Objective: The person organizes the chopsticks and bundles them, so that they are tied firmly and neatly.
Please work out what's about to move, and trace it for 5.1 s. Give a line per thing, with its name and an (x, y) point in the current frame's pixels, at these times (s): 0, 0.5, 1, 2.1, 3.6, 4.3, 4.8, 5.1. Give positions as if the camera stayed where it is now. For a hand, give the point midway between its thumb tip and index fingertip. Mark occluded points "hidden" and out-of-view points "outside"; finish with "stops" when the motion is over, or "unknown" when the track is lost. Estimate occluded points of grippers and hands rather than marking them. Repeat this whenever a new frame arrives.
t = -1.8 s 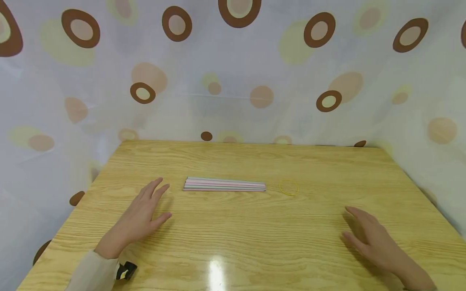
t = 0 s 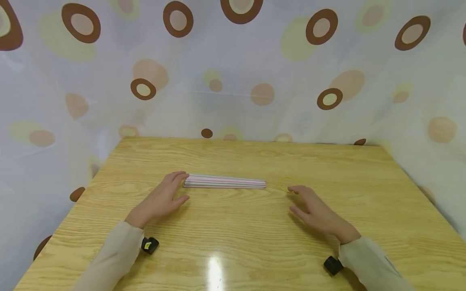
left hand: (195, 183) (195, 182) (197, 180) (204, 176) (207, 182) (207, 185) stops
right hand: (291, 195) (277, 188) (268, 184) (259, 180) (259, 181) (260, 185) stops

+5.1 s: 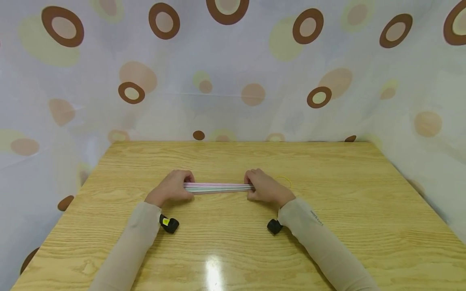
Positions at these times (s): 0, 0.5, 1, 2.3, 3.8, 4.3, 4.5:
bundle of pastel chopsticks: (218, 188) (217, 189) (218, 190) (221, 185) (229, 175) stops
left hand: (200, 189) (200, 191) (200, 191) (199, 191) (215, 191) stops
right hand: (253, 187) (254, 188) (254, 189) (253, 182) (260, 155) (284, 158) (288, 169)

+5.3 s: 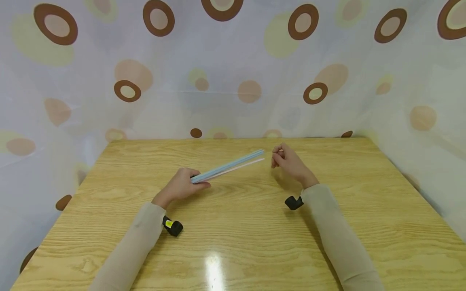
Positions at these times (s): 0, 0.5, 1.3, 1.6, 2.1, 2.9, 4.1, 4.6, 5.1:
bundle of pastel chopsticks: (224, 168) (223, 166) (224, 168) (224, 168) (223, 165) (216, 154) (222, 155) (225, 161) (224, 163)
yellow rubber band: (278, 155) (271, 150) (253, 157) (250, 161) (246, 162) (234, 161) (249, 163) (265, 166) (267, 167)
left hand: (211, 185) (209, 184) (211, 185) (209, 183) (210, 183) (210, 178) (214, 177) (211, 177) (201, 169)
right hand: (277, 154) (274, 147) (253, 155) (249, 158) (247, 158) (239, 169) (253, 147) (268, 143) (268, 145)

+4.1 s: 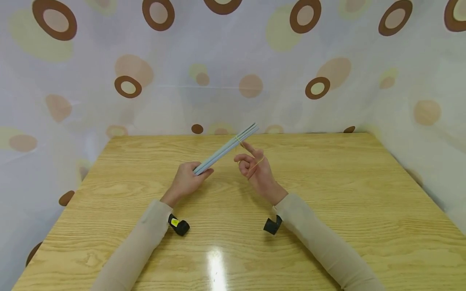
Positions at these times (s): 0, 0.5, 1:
yellow rubber band: (250, 159) (265, 162) (268, 163)
left hand: (215, 173) (212, 173) (202, 165)
right hand: (253, 143) (268, 140) (268, 141)

